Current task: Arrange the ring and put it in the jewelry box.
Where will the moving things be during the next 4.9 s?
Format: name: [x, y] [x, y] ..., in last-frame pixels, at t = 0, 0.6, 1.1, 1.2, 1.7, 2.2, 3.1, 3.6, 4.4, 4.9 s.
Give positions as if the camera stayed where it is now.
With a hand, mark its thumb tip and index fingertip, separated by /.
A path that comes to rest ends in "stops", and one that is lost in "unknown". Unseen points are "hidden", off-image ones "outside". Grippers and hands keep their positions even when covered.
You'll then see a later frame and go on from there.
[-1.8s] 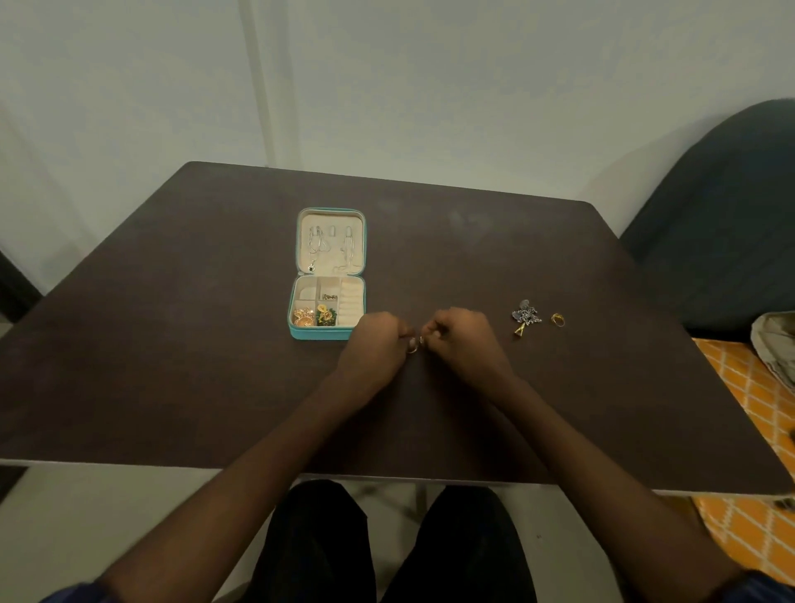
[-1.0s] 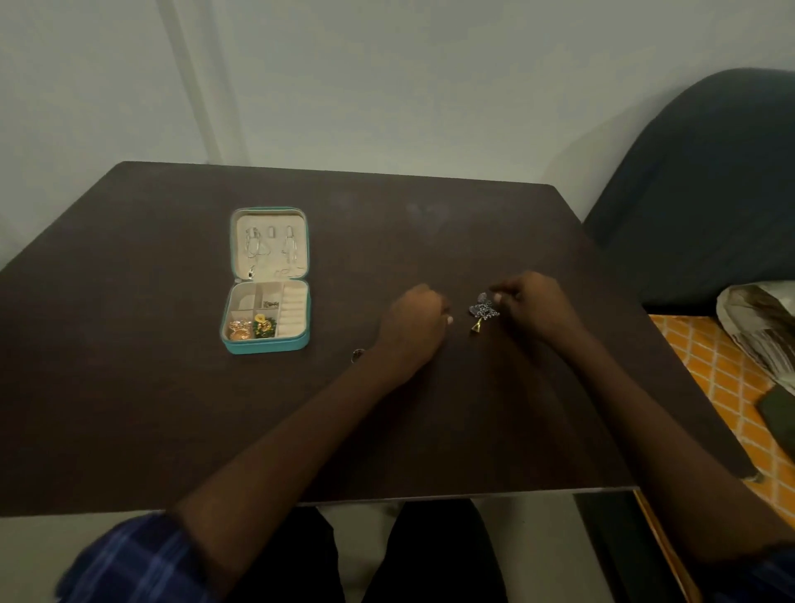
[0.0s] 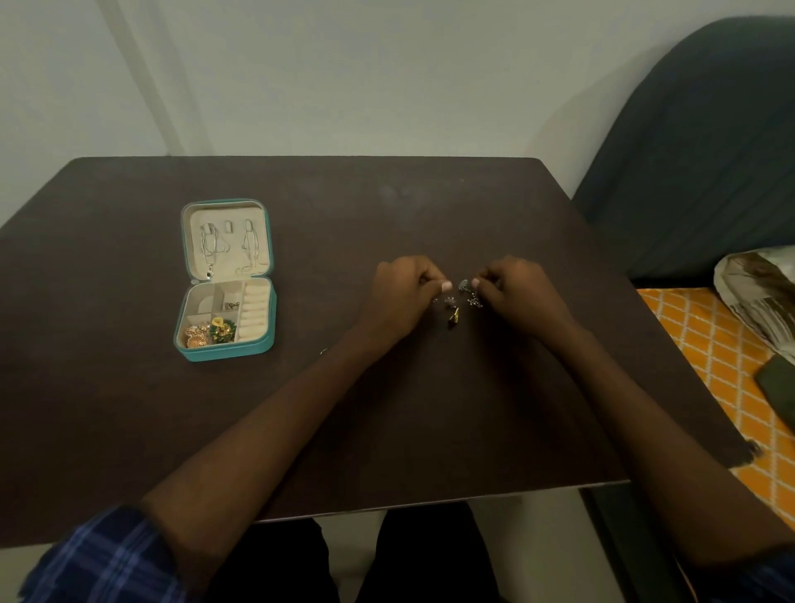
silver dangling earring: [450, 300] [420, 291] hidden hidden hidden [296, 280] [291, 303] [288, 316] [285, 297] [271, 279]
silver dangling earring: [472, 296] [467, 290] [459, 295] [455, 294] [422, 282] [335, 272] [319, 242] [313, 245] [327, 274] [327, 276]
left hand: [446, 280]/[442, 287] [431, 263]/[428, 282] [416, 243]/[428, 269] [417, 245]/[428, 263] [378, 253]/[394, 247] [316, 221]/[317, 232] [321, 254]/[328, 263] [327, 244]/[341, 255] [292, 207]/[323, 219] [283, 212]/[285, 222]
right hand: [475, 277]/[479, 282] [477, 274]/[480, 282] [475, 244]/[460, 255] [468, 253]/[457, 254] [428, 227]/[404, 225] [351, 215]/[342, 224] [328, 215]/[321, 210] [331, 238]/[309, 219] [336, 230]/[334, 216] [324, 213]/[313, 200]

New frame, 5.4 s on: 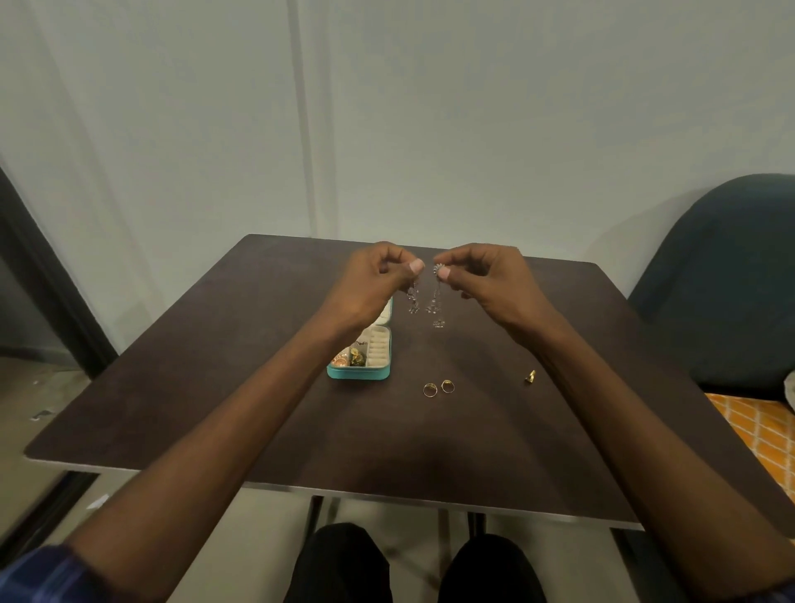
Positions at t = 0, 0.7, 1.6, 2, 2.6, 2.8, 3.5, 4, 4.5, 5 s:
silver dangling earring: [414, 298] [356, 298] [344, 334] [343, 337] stops
silver dangling earring: [435, 298] [360, 295] [343, 309] [340, 320] [344, 336] stops
gold ring: [530, 377] [530, 377] [530, 377] [530, 377] [530, 377] [530, 377] [531, 376] [531, 376] [526, 371] [515, 355]
left hand: [419, 264]/[420, 265] [357, 280]/[359, 277] [343, 330]/[342, 333] [338, 326]/[340, 329] [339, 325]/[340, 327] [338, 321]/[336, 326] [389, 303]/[388, 305] [478, 362]/[476, 360] [530, 374]/[523, 352] [516, 354]/[520, 352]
right hand: [439, 271]/[434, 263] [364, 273]/[362, 273] [350, 294]/[349, 296] [348, 303]/[346, 304] [346, 323]/[345, 326] [343, 325]/[346, 329] [436, 325]/[436, 326] [536, 372]/[532, 361] [529, 372]/[524, 379] [515, 358]/[507, 367]

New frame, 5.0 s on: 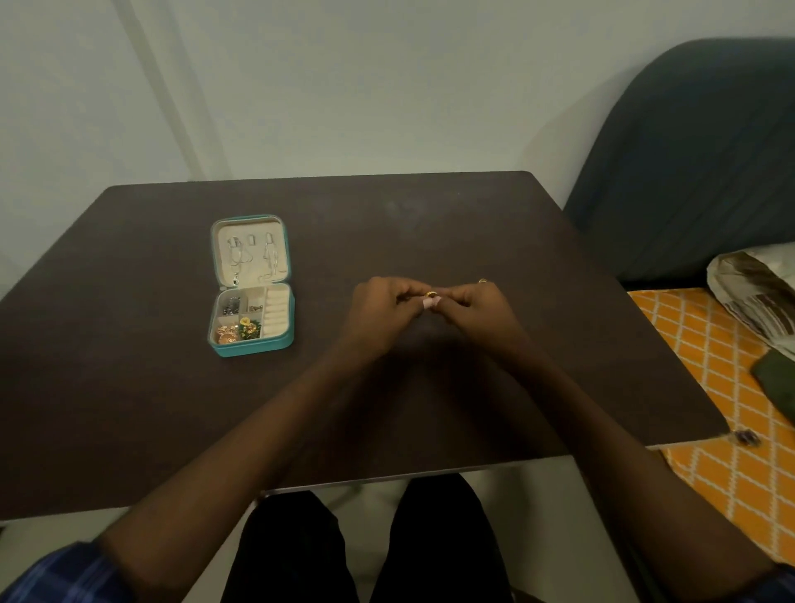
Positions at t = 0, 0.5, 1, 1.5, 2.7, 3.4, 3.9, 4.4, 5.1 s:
gold ring: [431, 296] [292, 304] [261, 321] [268, 330] hidden [274, 329] stops
gold ring: [358, 343] [358, 343] [358, 343] [358, 343] [358, 343] [362, 338] [325, 312] [266, 308] [270, 309]
left hand: [431, 295]/[436, 292] [299, 305]/[299, 258] [262, 316]/[269, 276] [260, 321]/[275, 295] [329, 326]/[333, 302] [353, 336]/[357, 332] [324, 315]/[324, 306] [257, 307]/[264, 284] [261, 308]/[269, 294]
right hand: [432, 299]/[425, 310] [305, 308]/[291, 296] [278, 319]/[270, 321] [281, 323]/[276, 319] [370, 332]/[367, 327] [361, 346]/[368, 339] [327, 315]/[330, 310] [277, 304]/[272, 304] [277, 306]/[275, 305]

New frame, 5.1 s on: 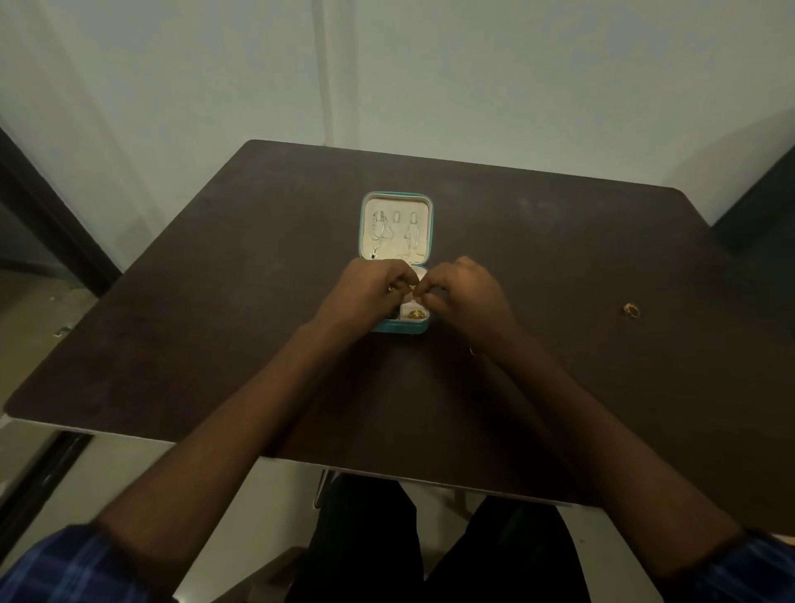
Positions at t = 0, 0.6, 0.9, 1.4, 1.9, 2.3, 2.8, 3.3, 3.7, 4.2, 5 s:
gold ring: [473, 349] [473, 349] [474, 346] [481, 339] [433, 285] [410, 281] [413, 288] stops
gold ring: [631, 310] [631, 310] [631, 310] [631, 310] [631, 310] [631, 310] [631, 310] [631, 310] [631, 310] [637, 313] [438, 257]
left hand: [405, 289]/[413, 276] [412, 278]/[417, 263] [466, 308]/[469, 301] [480, 343]/[481, 320] [424, 286]/[432, 273] [397, 274]/[405, 263] [396, 273]/[406, 258] [534, 280]/[534, 272] [640, 308]/[623, 310] [629, 309]/[635, 312] [436, 252]/[440, 242]
right hand: [421, 291]/[416, 288] [452, 288]/[445, 284] [477, 340]/[476, 333] [484, 346]/[489, 342] [444, 288]/[439, 274] [419, 283]/[413, 280] [428, 273]/[419, 266] [617, 312]/[609, 301] [676, 313]/[670, 302] [647, 319]/[652, 319] [447, 260]/[442, 259]

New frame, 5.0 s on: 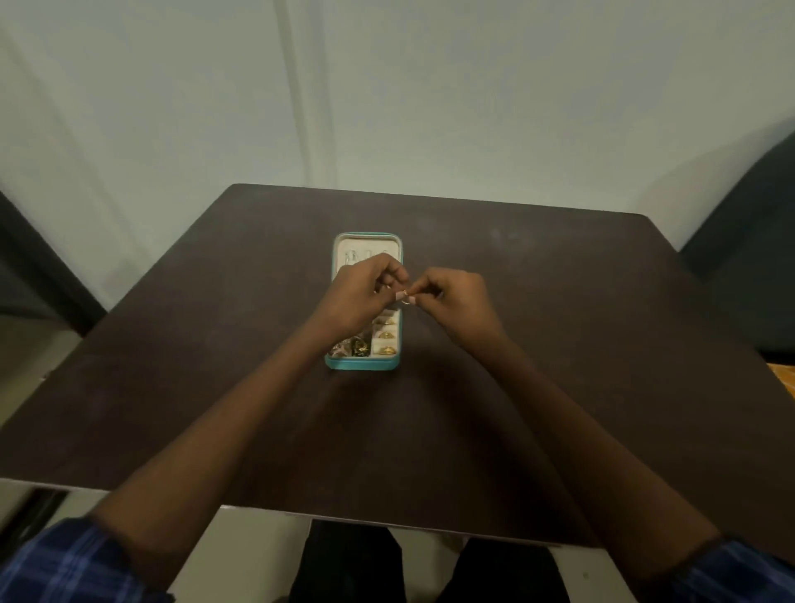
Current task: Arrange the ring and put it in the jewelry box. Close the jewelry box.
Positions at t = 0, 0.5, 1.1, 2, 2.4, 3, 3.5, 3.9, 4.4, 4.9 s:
gold ring: [404, 296] [382, 311] [376, 320] [376, 320] hidden hidden hidden hidden hidden hidden
left hand: [402, 291]/[405, 281] [376, 307]/[383, 299] [326, 263]/[329, 253] [283, 268]/[330, 286] [249, 283]/[324, 298] [301, 319]/[324, 301] [309, 313]/[308, 329] [306, 377]/[308, 385] [348, 357]/[337, 391] [371, 328]/[340, 291]
right hand: [413, 298]/[408, 297] [388, 310]/[386, 313] [413, 284]/[407, 271] [399, 287]/[387, 296] [398, 315]/[396, 295] [367, 367]/[383, 295] [355, 368]/[360, 301] [353, 369]/[361, 304] [371, 346]/[400, 307] [347, 384]/[377, 384]

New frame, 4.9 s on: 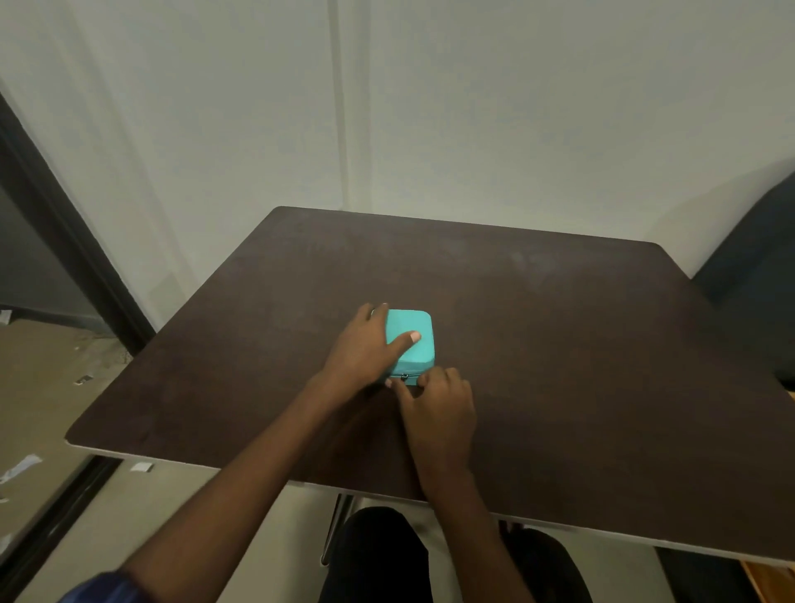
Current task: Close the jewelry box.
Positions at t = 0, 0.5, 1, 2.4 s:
teal jewelry box: [401, 344] [399, 346] [400, 347] [359, 251]
left hand: [413, 331]/[384, 299] [414, 332]/[383, 300] [412, 333]/[385, 299] [360, 243]/[336, 250]
right hand: [392, 380]/[417, 382] [412, 386]/[413, 393] [448, 319]/[446, 328] [360, 267]/[368, 239]

